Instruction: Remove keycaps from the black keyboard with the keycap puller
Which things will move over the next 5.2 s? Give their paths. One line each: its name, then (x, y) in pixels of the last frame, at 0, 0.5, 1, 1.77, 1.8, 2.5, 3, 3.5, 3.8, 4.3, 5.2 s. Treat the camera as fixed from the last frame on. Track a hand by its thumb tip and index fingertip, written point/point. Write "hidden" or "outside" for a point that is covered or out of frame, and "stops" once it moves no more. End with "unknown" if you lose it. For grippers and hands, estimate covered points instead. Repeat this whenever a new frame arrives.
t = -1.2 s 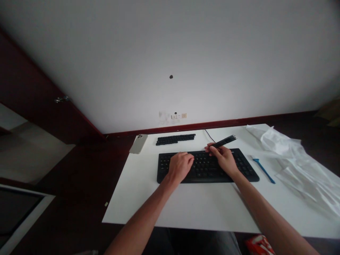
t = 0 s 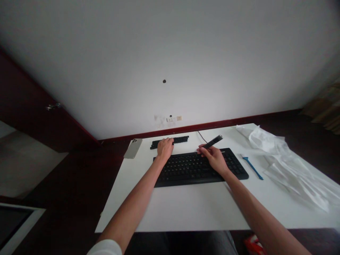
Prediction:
black keycap puller: (212, 142) (205, 148) (203, 151) (199, 157) (199, 157) (210, 147) (210, 145) (210, 145) (210, 146) (207, 147) (201, 155)
small black keycap: hidden hidden hidden hidden hidden (190, 169) (175, 148) (175, 144) stops
left hand: (173, 145)/(174, 143) (200, 182)/(193, 166) (200, 181)/(193, 167) (198, 186)/(195, 170) (198, 185)/(195, 170) (193, 170)/(193, 168) (177, 148)/(178, 150) (175, 145)/(177, 146) (175, 145)/(176, 144) (208, 183)/(197, 166) (204, 184)/(199, 170)
right hand: (201, 148)/(199, 147) (197, 156)/(195, 155) (194, 160)/(193, 158) (193, 168)/(191, 167) (194, 167)/(191, 166) (199, 154)/(198, 152) (199, 153)/(199, 151) (199, 152)/(199, 151) (200, 152)/(199, 151) (198, 155)/(197, 154) (196, 164)/(194, 166)

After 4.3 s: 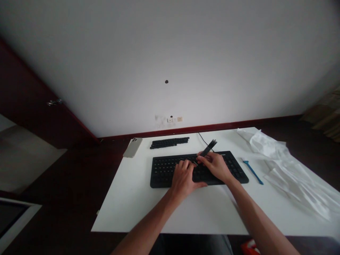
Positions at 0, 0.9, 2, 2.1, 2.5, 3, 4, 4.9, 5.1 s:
black keycap puller: (208, 149) (201, 156) (217, 146) (216, 146) (215, 146) (215, 147) (212, 151) (211, 157) (216, 154)
small black keycap: hidden hidden (186, 154) (182, 147) (178, 145) stops
left hand: (207, 185)/(197, 167) (203, 187)/(199, 172) (187, 153)/(188, 155) (183, 148)/(183, 150) (179, 146)/(180, 146) (183, 149)/(183, 145) (209, 183)/(199, 168) (207, 182)/(203, 171) (207, 181)/(204, 169)
right hand: (199, 156)/(198, 156) (196, 166)/(194, 167) (204, 151)/(203, 150) (204, 151)/(203, 150) (203, 152)/(202, 150) (203, 152)/(202, 151) (202, 160)/(201, 159) (203, 165)/(200, 165) (205, 163)/(203, 163)

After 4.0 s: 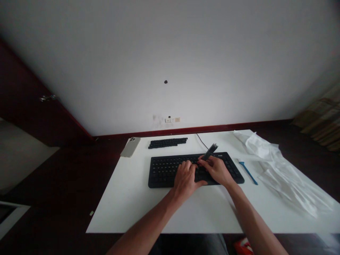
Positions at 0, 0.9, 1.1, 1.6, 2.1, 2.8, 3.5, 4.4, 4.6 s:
black keycap puller: (209, 152) (209, 157) (213, 155) (220, 150) (217, 150) (218, 149) (225, 154) (217, 157) (209, 151)
small black keycap: hidden hidden hidden (193, 163) (180, 147) (179, 144) stops
left hand: (207, 184)/(197, 168) (204, 182)/(200, 171) (204, 181)/(201, 170) (195, 164)/(195, 162) (182, 149)/(182, 150) (179, 145)/(179, 145) (214, 186)/(204, 168) (212, 180)/(204, 168) (206, 172)/(203, 168)
right hand: (200, 160)/(199, 160) (201, 166)/(198, 166) (203, 163)/(201, 163) (207, 155)/(206, 155) (206, 156)/(205, 155) (207, 155)/(205, 155) (211, 159)/(211, 159) (207, 164)/(207, 165) (205, 160)/(208, 163)

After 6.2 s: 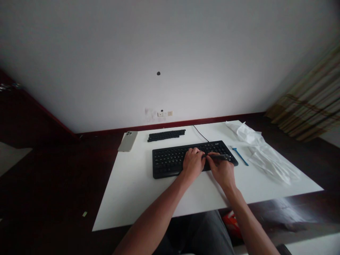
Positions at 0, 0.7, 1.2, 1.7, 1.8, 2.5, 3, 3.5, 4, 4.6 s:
black keycap puller: (220, 157) (212, 144) (215, 147) (206, 138) (206, 139) (223, 162) (230, 141) (226, 148) (220, 155) (209, 156)
wider black keycap: hidden hidden hidden hidden hidden hidden (190, 149) (193, 149) (195, 146) (200, 149)
left hand: (205, 158)/(205, 154) (205, 159)/(204, 155) (205, 159)/(204, 155) (205, 159)/(204, 154) (204, 158)/(203, 154) (205, 158)/(205, 155) (194, 149)/(195, 148) (195, 151)/(198, 149) (196, 148)/(198, 147) (201, 148)/(201, 147)
right hand: (208, 156)/(208, 155) (206, 151)/(208, 153) (208, 152)/(207, 153) (204, 148)/(208, 150) (204, 148)/(208, 150) (209, 159)/(208, 157) (216, 141)/(215, 140) (213, 146)/(211, 144) (215, 150)/(212, 152) (205, 154)/(202, 148)

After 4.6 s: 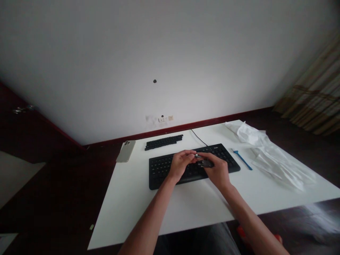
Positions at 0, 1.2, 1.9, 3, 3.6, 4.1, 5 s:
black keycap puller: (205, 162) (206, 161) (189, 150) (187, 151) (203, 141) (201, 142) (186, 158)
wider black keycap: (195, 155) (193, 157) (180, 150) (175, 151) stops
left hand: (195, 155)/(196, 153) (193, 154)/(195, 153) (179, 146)/(180, 143) (174, 148)/(175, 145) stops
right hand: (201, 160)/(197, 155) (195, 161)/(196, 161) (184, 152)/(188, 154) (178, 153)/(182, 158) (194, 137)/(185, 148) (188, 142)/(186, 147) (179, 153)/(178, 153)

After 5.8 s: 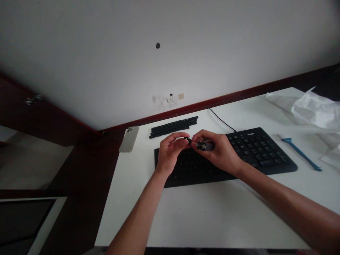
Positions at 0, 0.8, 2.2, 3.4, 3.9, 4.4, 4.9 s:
black keycap puller: (206, 146) (208, 130) (202, 133) (198, 144) (266, 134) (251, 143) (247, 159)
wider black keycap: (189, 141) (188, 141) (190, 144) (182, 142) (190, 145) (195, 159) hidden
left hand: (188, 140)/(188, 136) (190, 143)/(191, 138) (192, 143)/(190, 138) (184, 138)/(183, 135) (194, 144)/(195, 142) (199, 154)/(199, 161) (202, 156)/(205, 165)
right hand: (193, 147)/(193, 144) (197, 136)/(197, 139) (192, 147)/(193, 144) (198, 144)/(191, 139) (243, 140)/(241, 136) (236, 146)/(237, 145) (244, 159)/(235, 156)

